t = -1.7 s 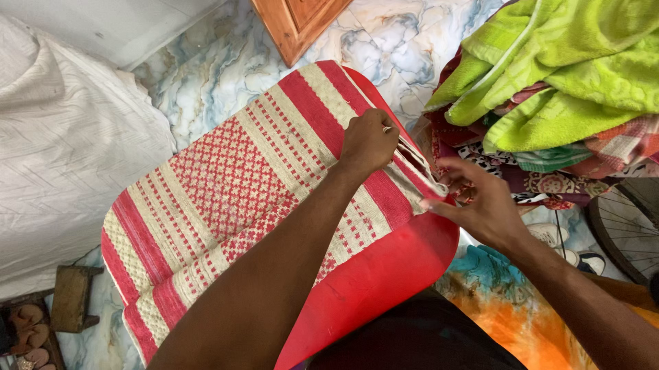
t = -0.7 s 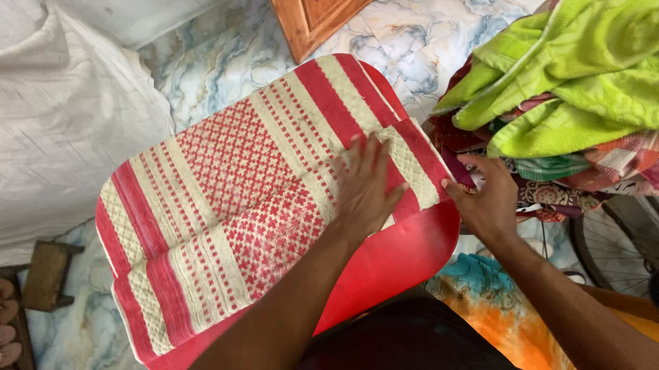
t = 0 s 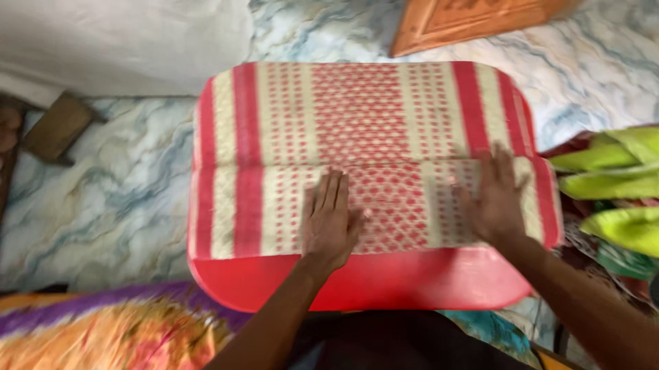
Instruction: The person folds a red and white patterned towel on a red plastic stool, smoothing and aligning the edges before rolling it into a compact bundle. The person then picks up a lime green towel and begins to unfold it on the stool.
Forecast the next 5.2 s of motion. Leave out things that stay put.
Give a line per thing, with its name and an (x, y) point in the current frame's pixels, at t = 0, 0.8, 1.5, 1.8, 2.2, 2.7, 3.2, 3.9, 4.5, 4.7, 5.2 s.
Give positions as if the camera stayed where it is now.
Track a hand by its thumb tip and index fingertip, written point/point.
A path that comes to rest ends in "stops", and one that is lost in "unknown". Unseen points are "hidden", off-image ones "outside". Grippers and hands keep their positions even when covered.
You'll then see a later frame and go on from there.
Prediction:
red and white patterned towel: (366, 162) (302, 188) (288, 185) (282, 156) (328, 163) (363, 150) (364, 157) (366, 173) (365, 157) (368, 166) (362, 157)
left hand: (367, 213)/(347, 174) (212, 239)/(193, 214) (205, 249)/(182, 231) (199, 241)/(172, 229) (258, 195)/(237, 160) (294, 212)/(281, 167) (261, 235)/(296, 190) (247, 202)/(249, 203) (261, 186)/(243, 169) (246, 205)/(240, 194) (243, 189)/(233, 175)
right hand: (453, 184)/(484, 146) (220, 182)/(214, 175) (216, 183)/(216, 172) (207, 181)/(208, 173) (275, 204)/(283, 166) (436, 197)/(457, 149) (470, 236)/(446, 179) (513, 183)/(514, 187) (493, 173)/(490, 161) (502, 179)/(500, 173) (480, 151)/(472, 135)

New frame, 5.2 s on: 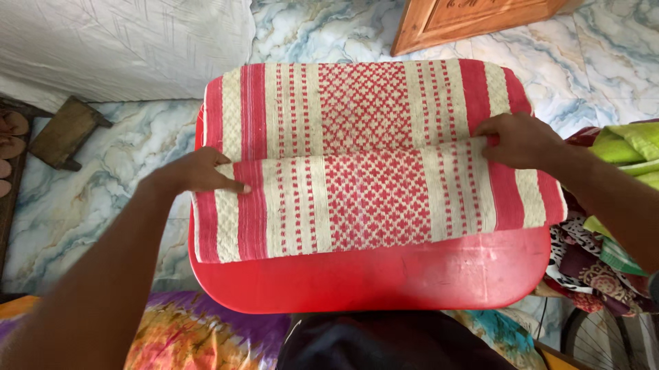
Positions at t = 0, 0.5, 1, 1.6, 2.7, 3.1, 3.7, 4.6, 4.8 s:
left hand: (247, 192)/(234, 177) (222, 201)/(221, 201) (217, 201)/(219, 199) (207, 204)/(200, 196) (410, 198)/(395, 161) (406, 197)/(380, 157) (306, 186)/(284, 163) (287, 207)/(270, 165) (287, 209)/(261, 165)
right hand: (488, 154)/(479, 138) (443, 218)/(463, 173) (365, 189)/(361, 152) (371, 184)/(398, 184) (442, 207)/(458, 158) (503, 194)/(535, 150) (511, 175)/(553, 145) (286, 214)/(295, 170) (327, 219)/(343, 174)

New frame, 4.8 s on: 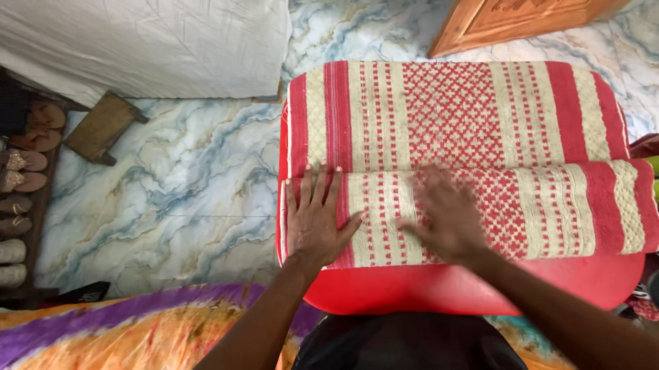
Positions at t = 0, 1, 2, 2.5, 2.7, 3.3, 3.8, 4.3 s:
red and white patterned towel: (461, 162) (446, 158) (446, 169) (443, 175) (435, 199) (433, 185) stops
left hand: (362, 214)/(333, 169) (479, 220)/(458, 172) (332, 262)/(352, 205) (322, 269)/(355, 228) (328, 270)/(332, 262) (310, 200)/(301, 198) (413, 223)/(387, 179) (365, 223)/(348, 189)
right hand: (398, 223)/(412, 177) (558, 219)/(580, 166) (514, 266)/(488, 198) (554, 251)/(515, 205) (580, 264)/(534, 243) (515, 175)/(505, 153) (471, 213)/(487, 170) (538, 172)/(578, 146)

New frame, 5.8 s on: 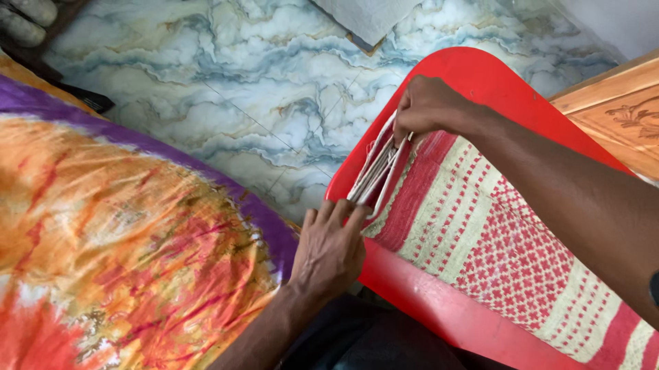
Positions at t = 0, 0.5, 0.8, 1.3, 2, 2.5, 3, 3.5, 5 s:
red and white patterned towel: (520, 247) (511, 244) (514, 245) (574, 234) (584, 252) (627, 251) stops
left hand: (360, 238)/(366, 211) (364, 219)/(349, 199) (363, 215)/(344, 196) (470, 195)/(471, 137) (577, 231)/(591, 196) outside outside outside outside
right hand: (398, 137)/(399, 133) (395, 122)/(398, 119) (390, 132)/(388, 122) (459, 206)/(490, 169) outside outside outside outside outside

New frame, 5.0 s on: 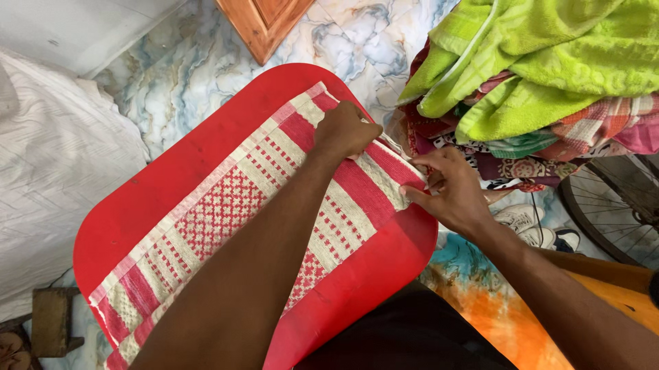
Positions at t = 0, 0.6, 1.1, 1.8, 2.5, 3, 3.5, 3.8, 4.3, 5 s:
red and white patterned towel: (247, 216) (248, 215) (245, 215) (245, 216) (239, 253) (244, 251) (238, 256) (240, 269) (248, 271) (235, 259)
left hand: (375, 131)/(360, 131) (367, 131)/(359, 123) (366, 118)/(359, 117) (367, 120)/(359, 119) (323, 221)/(287, 193) (149, 291)/(110, 264) (114, 330)/(106, 322) outside (194, 285)/(163, 272) (183, 298)/(141, 284)
right hand: (404, 192)/(413, 164) (398, 196)/(409, 181) (404, 191)/(415, 183) (405, 191)/(421, 180) (347, 197)/(337, 163) (287, 140)/(250, 121) (304, 108)/(303, 103) (353, 167)/(339, 166) (273, 212)/(263, 169) (275, 218)/(274, 167)

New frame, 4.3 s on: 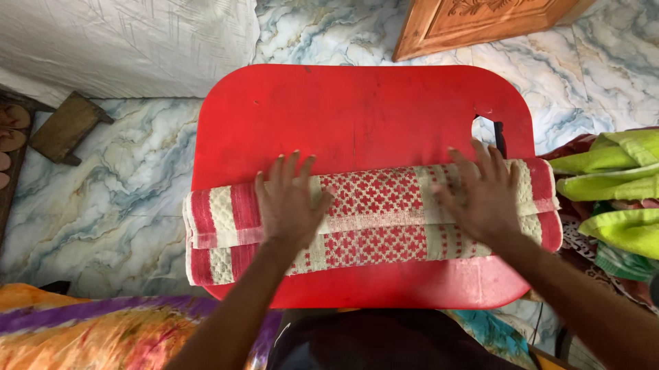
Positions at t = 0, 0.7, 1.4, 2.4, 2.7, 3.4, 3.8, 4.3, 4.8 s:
red and white patterned towel: (376, 218) (372, 199) (343, 201) (417, 199) (459, 199) (445, 198) (453, 196) (457, 202) (471, 186)
left hand: (323, 192)/(303, 160) (305, 195)/(275, 154) (212, 190)/(171, 164) (397, 158)/(359, 123) (470, 159)/(444, 150) (413, 212)/(402, 156) (415, 216)/(405, 150) (391, 199)/(369, 186) (501, 192)/(477, 141)
right hand: (436, 189)/(457, 151) (434, 196)/(464, 156) (258, 185)/(286, 141) (449, 166)/(395, 159) (466, 180)/(442, 182) (444, 190)/(473, 148) (423, 182)/(444, 147) (420, 203)/(448, 159) (555, 166)/(492, 172)

